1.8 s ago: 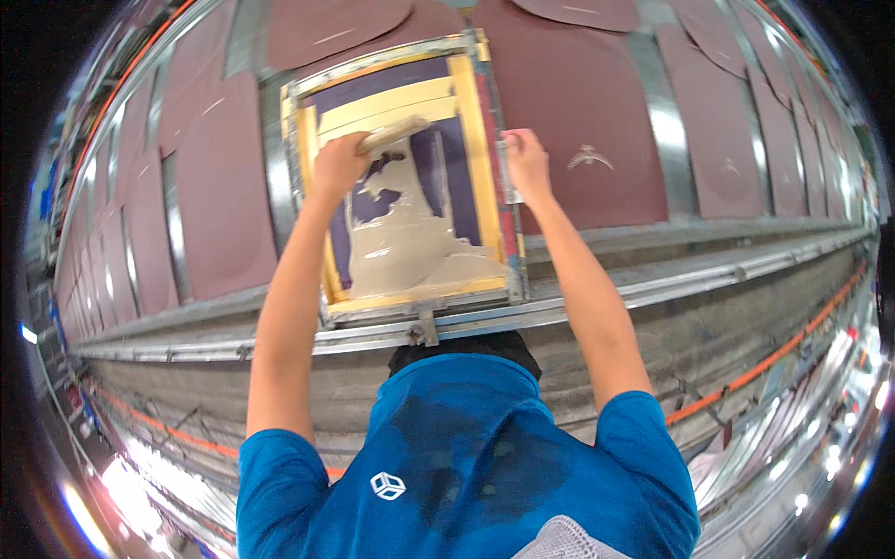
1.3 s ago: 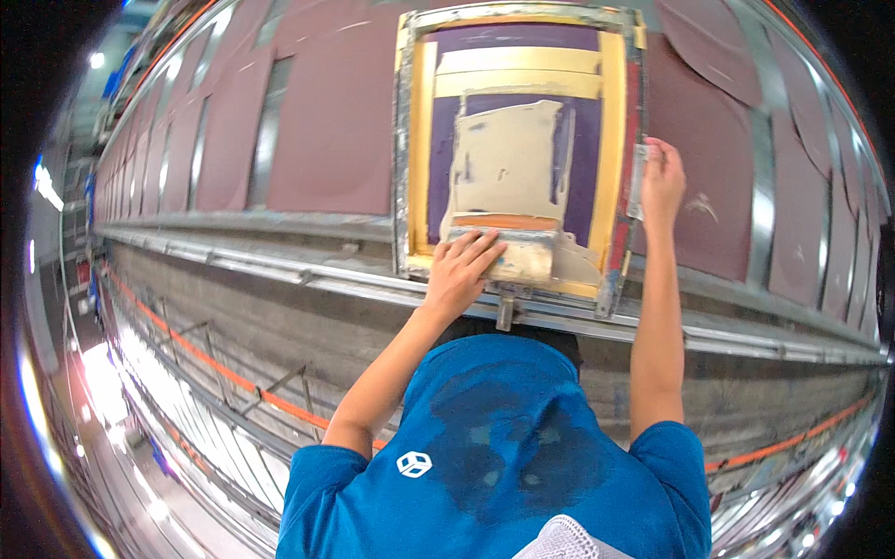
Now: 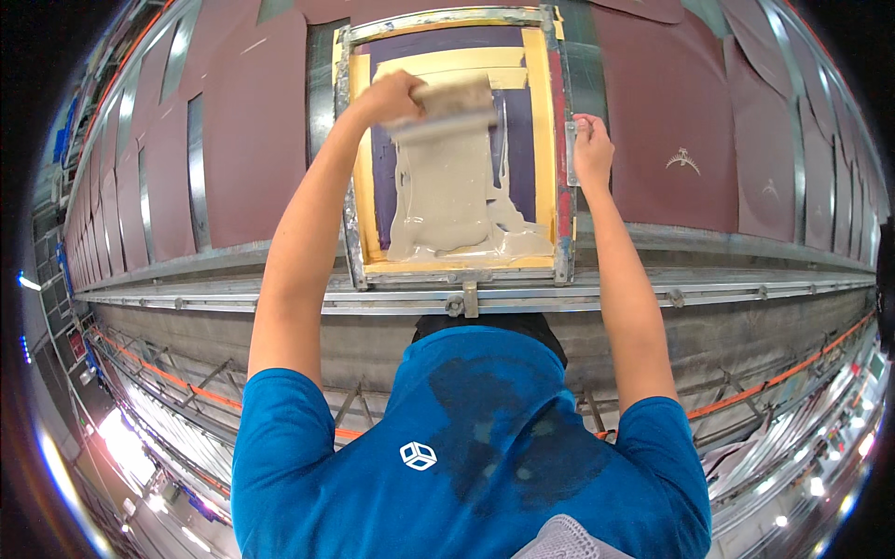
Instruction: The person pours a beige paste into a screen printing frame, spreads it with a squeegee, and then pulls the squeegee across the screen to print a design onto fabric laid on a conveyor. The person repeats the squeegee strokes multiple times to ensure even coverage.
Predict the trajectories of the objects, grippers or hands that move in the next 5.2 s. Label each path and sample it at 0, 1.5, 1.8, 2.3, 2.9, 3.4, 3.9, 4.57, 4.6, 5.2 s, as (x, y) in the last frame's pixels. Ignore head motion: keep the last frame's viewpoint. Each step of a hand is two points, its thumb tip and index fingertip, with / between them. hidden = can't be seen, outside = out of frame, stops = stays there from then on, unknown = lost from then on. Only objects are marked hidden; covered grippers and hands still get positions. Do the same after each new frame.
metal screen printing frame with yellow tape: (454, 151) (445, 155) (435, 146) (423, 140) (440, 145) (495, 133) (415, 132) (416, 131) (416, 132) (453, 142)
wooden squeegee with orange blade: (441, 106) (430, 174) (426, 145) (420, 98) (428, 106) (493, 203) (402, 113) (420, 184) (420, 195) (441, 157)
left hand: (421, 118)/(425, 98) (404, 197)/(420, 170) (399, 161)/(414, 139) (394, 112)/(411, 95) (404, 124)/(422, 103) (465, 225)/(488, 191) (379, 139)/(394, 112) (394, 200)/(417, 173) (395, 213)/(418, 187) (415, 180)/(438, 150)
right hand: (583, 119)/(578, 119) (568, 120)/(561, 119) (561, 118)/(556, 118) (552, 101)/(548, 102) (575, 114)/(570, 114) (637, 105)/(630, 104) (562, 97)/(556, 98) (562, 94)/(556, 96) (562, 97)/(557, 98) (591, 103)/(586, 101)

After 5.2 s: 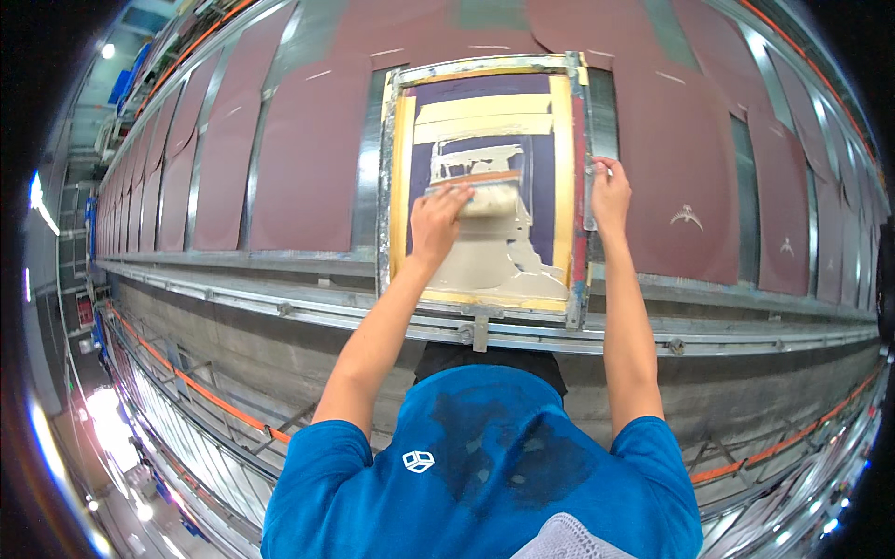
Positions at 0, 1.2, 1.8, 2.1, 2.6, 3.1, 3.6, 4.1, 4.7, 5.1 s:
metal screen printing frame with yellow tape: (485, 186) (440, 174) (427, 179) (440, 191) (434, 196) (434, 207) (455, 183) (452, 183) (398, 188) (394, 162)
wooden squeegee with orange blade: (474, 197) (438, 139) (416, 154) (432, 212) (417, 249) (429, 267) (457, 136) (445, 202) (370, 202) (371, 166)
left hand: (451, 213)/(472, 191) (421, 150)/(433, 139) (397, 165)/(411, 152) (418, 228)/(430, 208) (404, 263)/(407, 244) (414, 274)/(426, 263) (436, 144)/(446, 132) (421, 213)/(439, 196) (352, 221)/(360, 194) (354, 187)/(360, 165)
right hand: (601, 162)/(599, 160) (539, 155)/(539, 157) (533, 157)/(531, 158) (545, 166)/(543, 166) (535, 174)/(533, 172) (525, 191)/(524, 189) (556, 162)/(554, 163) (562, 162)/(560, 161) (504, 152)/(506, 150) (494, 139)/(494, 140)

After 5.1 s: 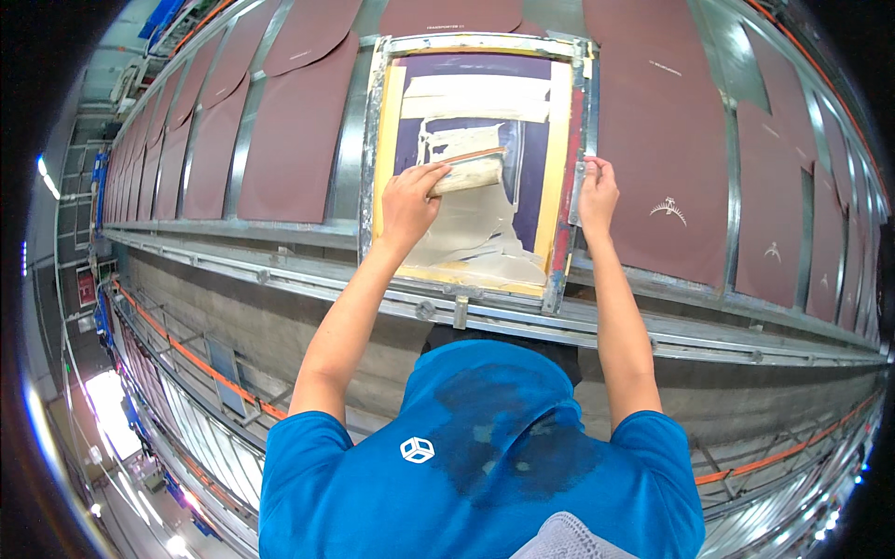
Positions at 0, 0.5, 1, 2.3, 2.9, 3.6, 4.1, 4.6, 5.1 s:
metal screen printing frame with yellow tape: (474, 166) (493, 176) (502, 174) (547, 234) (546, 234) (569, 217) (565, 211) (533, 208) (532, 182)
wooden squeegee with orange blade: (460, 172) (492, 142) (501, 202) (543, 241) (556, 200) (570, 189) (570, 208) (532, 183) (526, 199)
left hand: (435, 194)/(449, 170) (468, 157)/(479, 138) (477, 214)/(497, 200) (514, 259)/(534, 236) (530, 210)/(549, 195) (547, 198)/(566, 183) (541, 224)/(563, 203) (508, 190)/(525, 173) (504, 211)/(523, 195)
right hand: (593, 164)/(588, 163) (606, 170)/(602, 168) (612, 166)/(607, 166) (668, 233)/(661, 228) (663, 233)/(658, 230) (668, 209)/(663, 205) (667, 209)/(661, 205) (641, 206)/(636, 204) (638, 182)/(633, 181)

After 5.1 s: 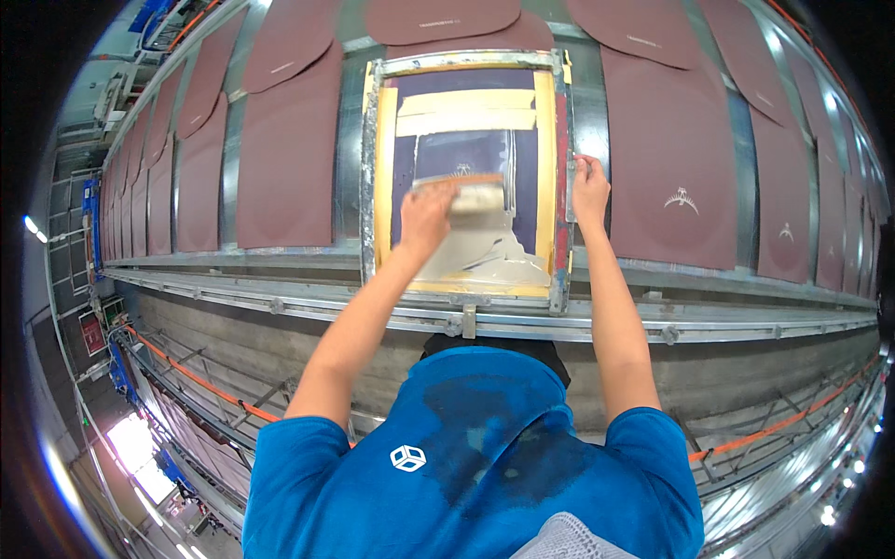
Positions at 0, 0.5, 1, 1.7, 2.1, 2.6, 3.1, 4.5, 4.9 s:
metal screen printing frame with yellow tape: (467, 176) (457, 216) (450, 201) (459, 216) (464, 202) (477, 206) (457, 207) (460, 203) (512, 206)
wooden squeegee with orange blade: (460, 194) (443, 183) (439, 209) (449, 150) (458, 241) (467, 184) (441, 219) (449, 174) (503, 223)
left hand: (439, 209)/(455, 191) (423, 199)/(439, 180) (410, 228)/(429, 205) (425, 165)/(439, 149) (437, 256)/(454, 240) (446, 196)/(462, 179) (413, 240)/(428, 217) (428, 188)/(444, 169) (475, 236)/(495, 216)
right hand: (581, 159)/(578, 160) (580, 193)/(576, 190) (583, 176)/(578, 172) (582, 198)/(579, 194) (584, 188)/(581, 185) (592, 185)/(589, 182) (585, 184)/(580, 181) (575, 179)/(573, 177) (625, 191)/(621, 187)

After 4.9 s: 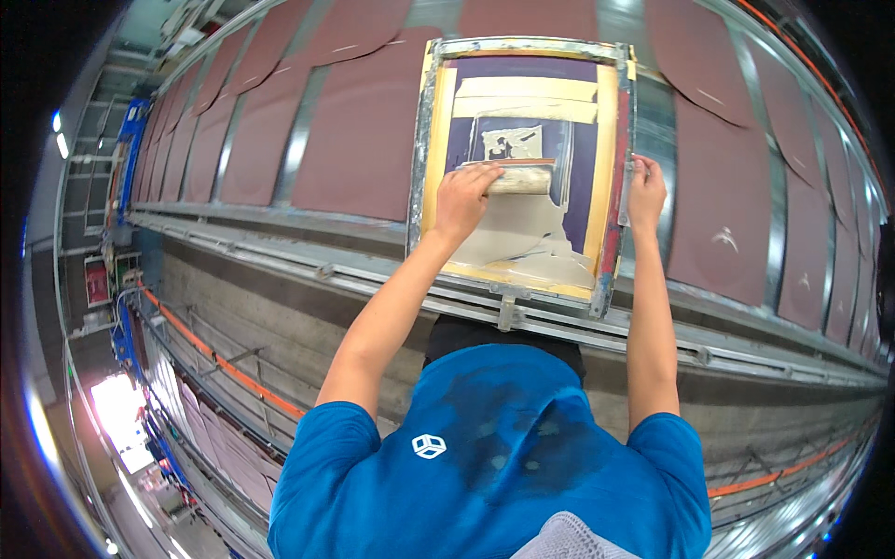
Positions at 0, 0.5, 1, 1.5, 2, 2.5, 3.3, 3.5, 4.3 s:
metal screen printing frame with yellow tape: (520, 168) (461, 161) (454, 159) (467, 164) (480, 160) (439, 165) (430, 156) (439, 162) (620, 93)
wooden squeegee with orange blade: (506, 177) (443, 156) (454, 112) (457, 174) (466, 156) (414, 156) (430, 117) (433, 177) (606, 75)
left hand: (477, 189)/(498, 169) (424, 174)/(435, 155) (434, 121)/(448, 109) (437, 182)/(452, 167) (444, 168)/(459, 151) (397, 173)/(405, 152) (412, 129)/(426, 113) (415, 189)/(430, 173) (562, 89)/(595, 62)
right hand: (639, 159)/(636, 158) (570, 149)/(569, 149) (565, 142)/(566, 143) (572, 147)/(572, 147) (596, 147)/(595, 146) (539, 143)/(539, 142) (535, 133)/(535, 133) (541, 142)/(541, 142) (776, 107)/(765, 103)

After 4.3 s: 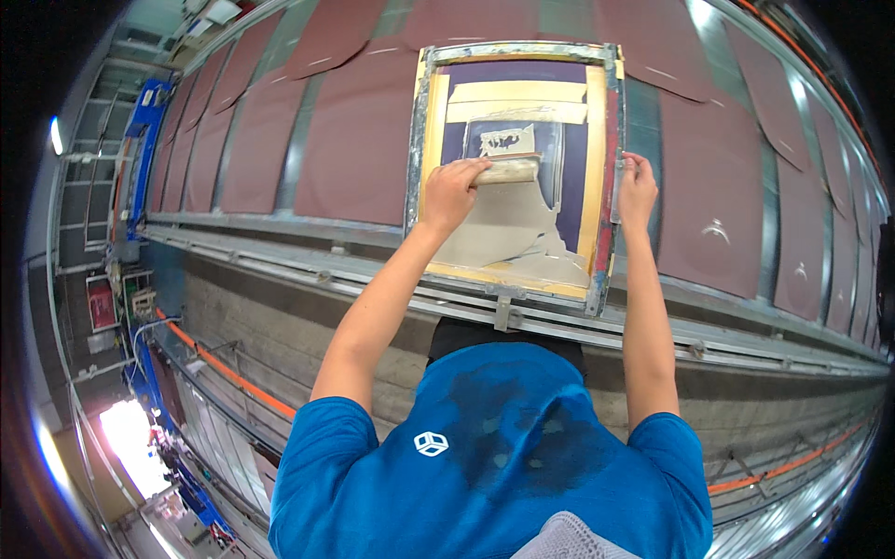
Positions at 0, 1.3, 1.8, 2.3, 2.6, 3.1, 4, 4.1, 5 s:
metal screen printing frame with yellow tape: (513, 173) (508, 216) (503, 229) (503, 228) (494, 221) (504, 231) (465, 212) stops
wooden squeegee with orange blade: (495, 170) (505, 223) (489, 287) (486, 267) (490, 183) (494, 290) (450, 237) (462, 183) (460, 197)
left hand: (471, 182)/(488, 165) (490, 230)/(505, 218) (476, 293)/(487, 281) (473, 265)/(482, 255) (471, 195)/(480, 181) (478, 300)/(493, 285) (434, 246)/(448, 231) (444, 194)/(456, 182) (442, 209)/(456, 195)
right hand: (630, 158)/(626, 155) (595, 216)/(593, 214) (589, 224)/(588, 221) (589, 226)/(588, 223) (580, 220)/(578, 217) (593, 224)/(591, 220) (554, 206)/(553, 204) stops

